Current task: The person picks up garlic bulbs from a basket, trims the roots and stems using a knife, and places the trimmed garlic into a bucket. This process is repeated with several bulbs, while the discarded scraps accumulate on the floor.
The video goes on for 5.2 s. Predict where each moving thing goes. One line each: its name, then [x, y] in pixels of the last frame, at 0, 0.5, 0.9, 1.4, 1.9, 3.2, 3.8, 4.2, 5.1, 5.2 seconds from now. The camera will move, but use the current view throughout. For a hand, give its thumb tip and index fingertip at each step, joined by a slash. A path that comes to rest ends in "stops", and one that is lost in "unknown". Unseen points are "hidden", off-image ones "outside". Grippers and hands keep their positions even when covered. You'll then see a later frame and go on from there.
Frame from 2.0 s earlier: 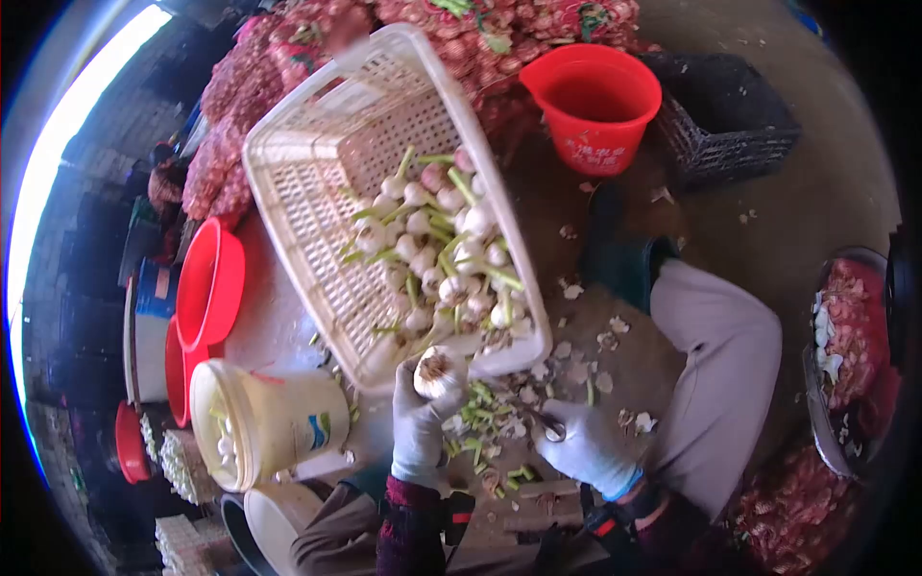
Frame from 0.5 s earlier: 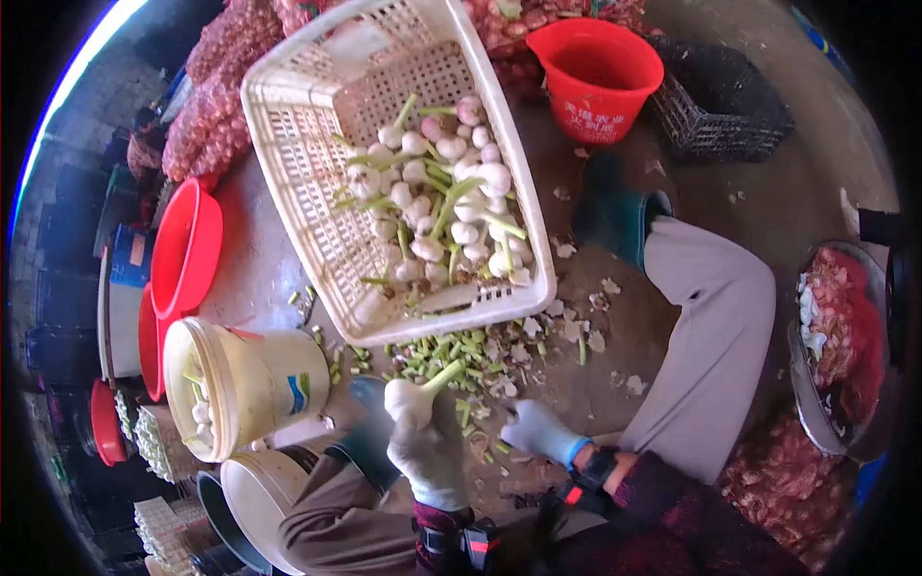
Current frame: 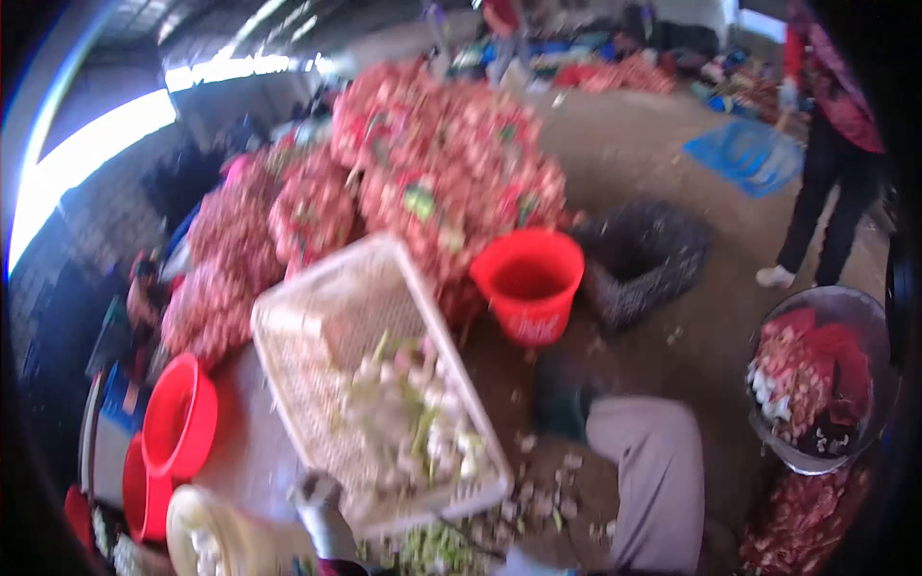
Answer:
broad-bladed knife: [468, 539] [467, 538] [466, 538] outside outside [476, 529] [487, 512] [492, 503] outside outside
garlic bulb: hidden hidden [401, 573] outside outside hidden hidden hidden hidden hidden
garlic bulb: hidden hidden hidden hidden hidden hidden hidden [373, 469] outside outside
left hand: [330, 486]/[314, 467] [406, 477]/[403, 460] [375, 570]/[402, 557] outside outside [346, 470]/[341, 455] [441, 422]/[425, 404] [382, 480]/[372, 460] outside/[404, 575] outside
right hand: [485, 566]/[490, 556] [500, 541]/[516, 548] [490, 575]/[497, 571] outside [492, 575]/[489, 575] [489, 563]/[490, 557] [587, 520]/[586, 516] [504, 542]/[509, 539] outside/[480, 575] outside/[484, 575]

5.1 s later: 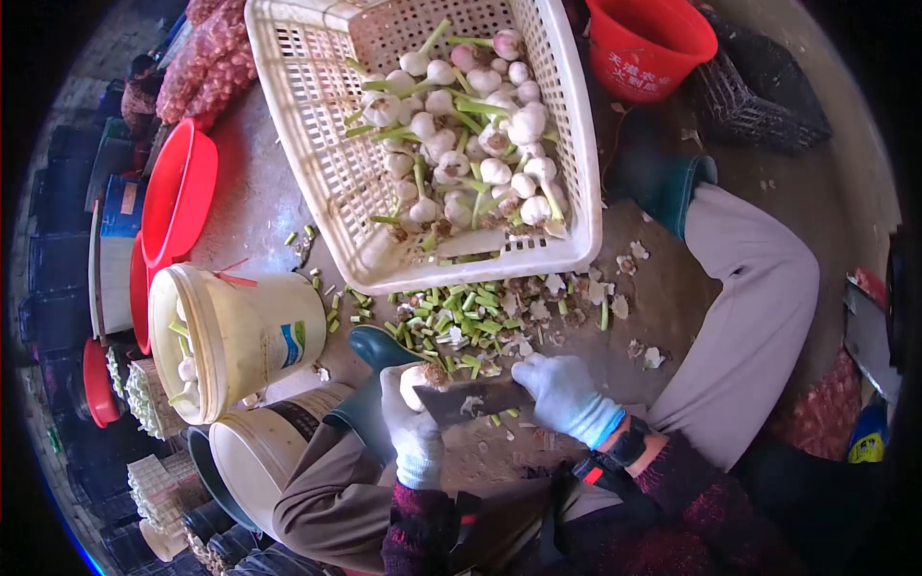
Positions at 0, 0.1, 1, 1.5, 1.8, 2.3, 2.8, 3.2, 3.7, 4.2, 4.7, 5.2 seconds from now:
broad-bladed knife: [474, 402] [475, 396] [505, 338] [559, 302] [577, 283] [599, 277] [604, 276] [483, 413] [473, 410] [515, 369] [504, 343] [567, 290]
garlic bulb: [422, 384] [425, 387] [294, 390] hidden hidden hidden hidden hidden hidden hidden hidden hidden
large garlic bulb: [527, 124] [527, 124] [527, 124] [527, 124] [527, 124] [520, 118] [441, 123] [439, 393] [429, 396] [397, 391] [226, 404] hidden
left hand: [443, 387]/[420, 371] [451, 398]/[424, 376] [284, 396]/[290, 377] [460, 139]/[444, 141] [453, 132]/[442, 119] [539, 163]/[528, 127] [462, 151]/[450, 126] [467, 413]/[433, 354] [443, 401]/[420, 382] [436, 401]/[400, 362] [242, 397]/[239, 382] [497, 142]/[475, 124]
right hand: [524, 387]/[520, 382] [527, 386]/[522, 381] [527, 391]/[530, 382] [558, 355]/[563, 346] [568, 329]/[581, 338] [580, 337]/[588, 336] [586, 336]/[592, 328] [549, 415]/[556, 398] [525, 398]/[522, 391] [527, 385]/[529, 382] [530, 391]/[524, 371] [559, 334]/[573, 336]

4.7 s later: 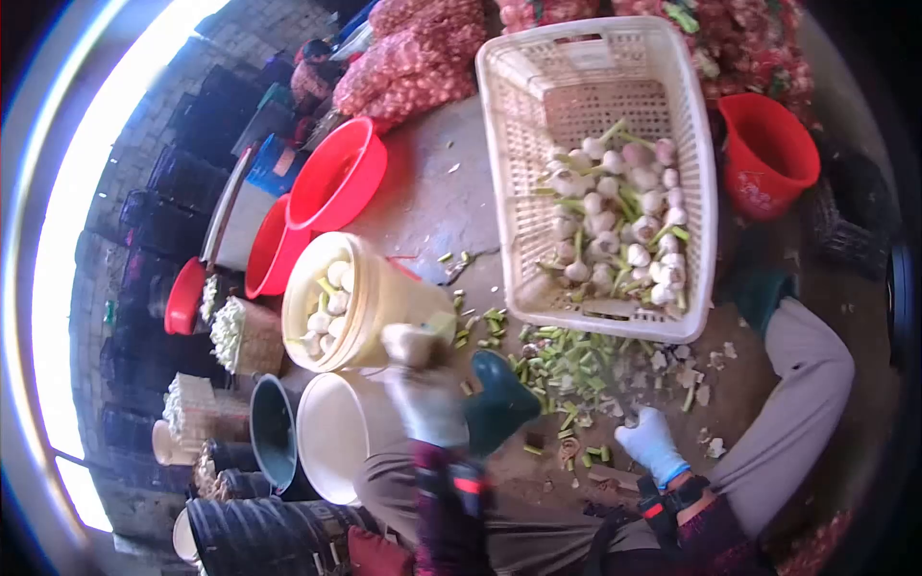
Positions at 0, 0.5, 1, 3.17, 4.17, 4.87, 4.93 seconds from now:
broad-bladed knife: [614, 386] [671, 354] [685, 351] [621, 398] [682, 343] [578, 424] [579, 423]
garlic bulb: [647, 229] [647, 229] [658, 214] [340, 324] hidden hidden hidden
garlic bulb: hidden hidden hidden hidden [605, 239] [559, 395] [560, 395]
left hand: [419, 346]/[418, 336] [646, 233]/[632, 214] [655, 213]/[648, 204] [355, 319]/[365, 304] [613, 247]/[603, 229] [575, 404]/[555, 386] [581, 409]/[557, 388]
right hand: [621, 428]/[620, 413] [659, 382]/[667, 388] [677, 377]/[686, 382] [623, 424]/[624, 412] [677, 387]/[680, 385] [622, 429]/[625, 420] [622, 425]/[622, 416]

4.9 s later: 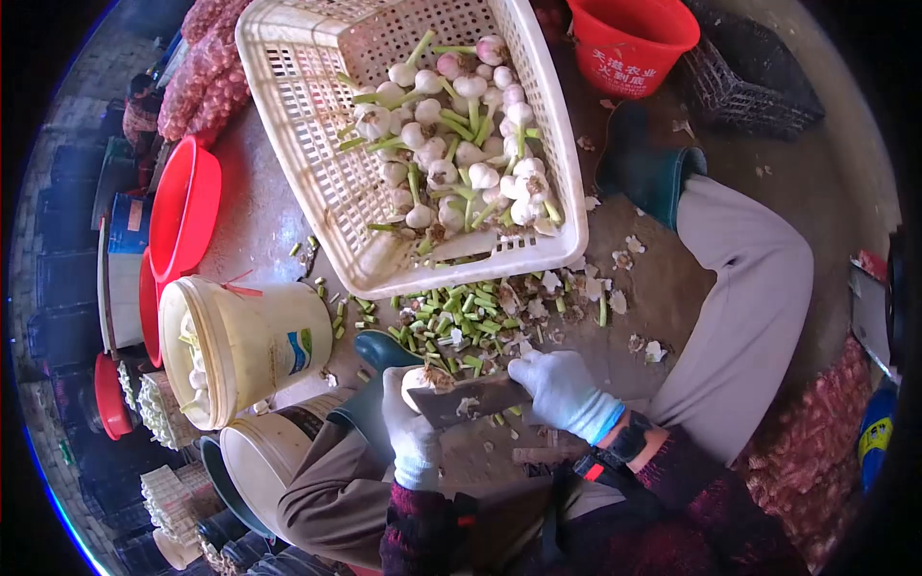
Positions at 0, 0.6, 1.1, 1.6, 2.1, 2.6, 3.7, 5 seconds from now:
broad-bladed knife: [468, 402] [508, 372] [509, 352] [528, 283] [523, 360] [470, 422] [506, 345] [528, 301]
garlic bulb: [426, 384] [420, 358] hidden hidden hidden hidden hidden hidden
garlic bulb: hidden hidden hidden [426, 158] [388, 325] [425, 396] [431, 350] hidden
left hand: [457, 395]/[422, 374] [444, 371]/[432, 350] [219, 263]/[220, 243] [426, 147]/[425, 150] [416, 352]/[394, 298] [449, 411]/[416, 377] [433, 366]/[430, 343] [378, 132]/[378, 130]
right hand: [522, 386]/[519, 376] [513, 393]/[519, 386] [516, 383]/[514, 369] [541, 323]/[553, 327] [528, 381]/[538, 373] [536, 413]/[533, 403] [522, 379]/[528, 374] [535, 348]/[546, 351]

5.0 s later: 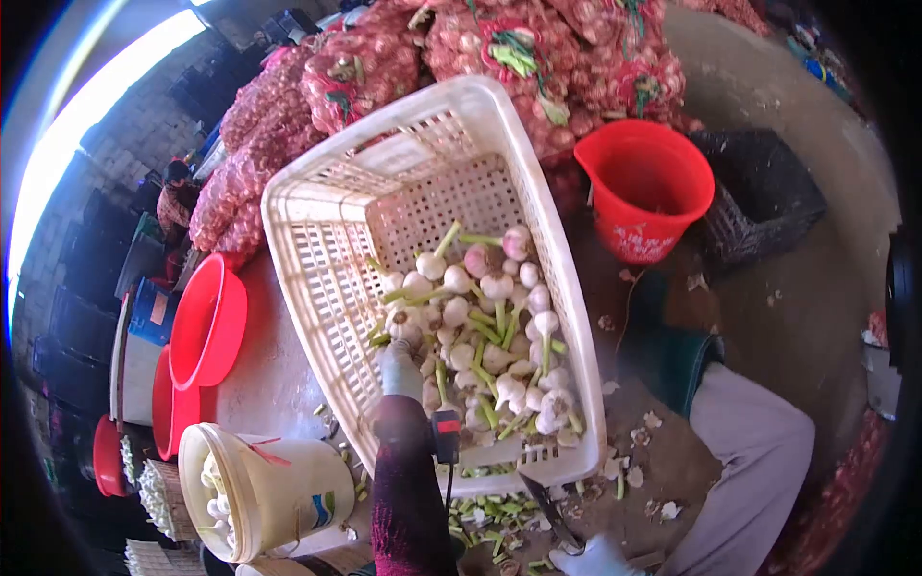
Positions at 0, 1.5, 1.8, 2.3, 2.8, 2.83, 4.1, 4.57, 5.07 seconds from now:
broad-bladed knife: [549, 510] outside [508, 547] [531, 558] [533, 536] [527, 522] outside outside [528, 527]
garlic bulb: [405, 325] outside outside [442, 567] hidden hidden hidden hidden hidden
garlic bulb: hidden hidden hidden hidden hidden hidden outside outside [442, 568]
left hand: [408, 331]/[407, 328] outside outside outside/[443, 560] [253, 486]/[251, 468] [282, 464]/[276, 445] outside outside outside/[435, 547]
right hand: [554, 550]/[563, 549] [541, 574]/[537, 571] [553, 568]/[552, 555] [542, 565]/[549, 554] [543, 565]/[543, 544] [542, 562]/[544, 541] outside [543, 575]/[538, 570] [545, 563]/[551, 561]

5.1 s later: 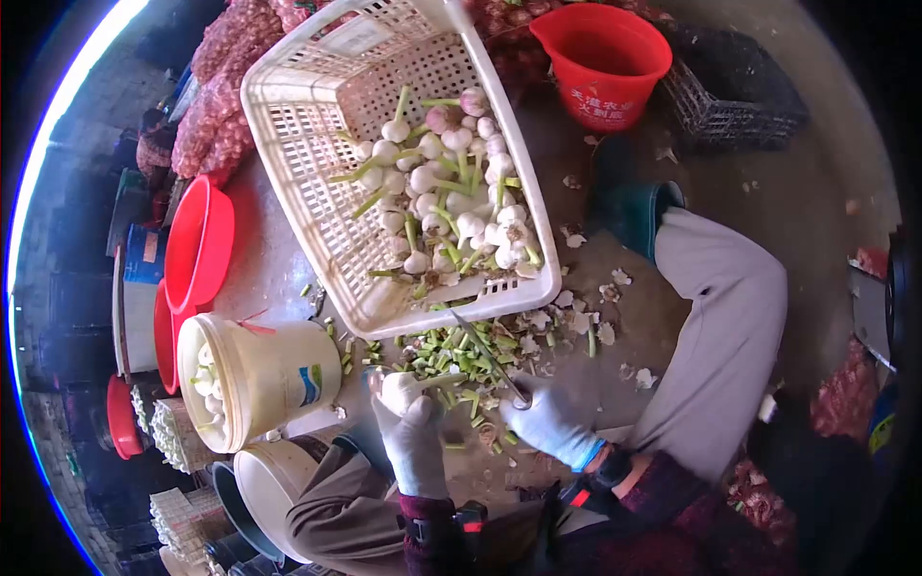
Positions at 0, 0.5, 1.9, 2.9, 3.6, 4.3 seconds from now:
broad-bladed knife: [487, 356] [504, 391] [522, 320] [492, 394] [464, 437] [508, 393]
garlic bulb: [399, 392] [377, 402] hidden hidden hidden hidden
garlic bulb: [395, 130] [395, 130] [395, 130] [465, 396] [451, 407] [413, 407]
left hand: [431, 401]/[395, 373] [385, 409]/[375, 394] [356, 189]/[353, 175] [463, 448]/[433, 399] [460, 414]/[447, 390] [441, 421]/[396, 384]
right hand: [507, 398]/[514, 398] [515, 419]/[522, 412] [521, 366]/[538, 379] [535, 420]/[540, 407] [520, 434]/[515, 423] [521, 413]/[519, 403]

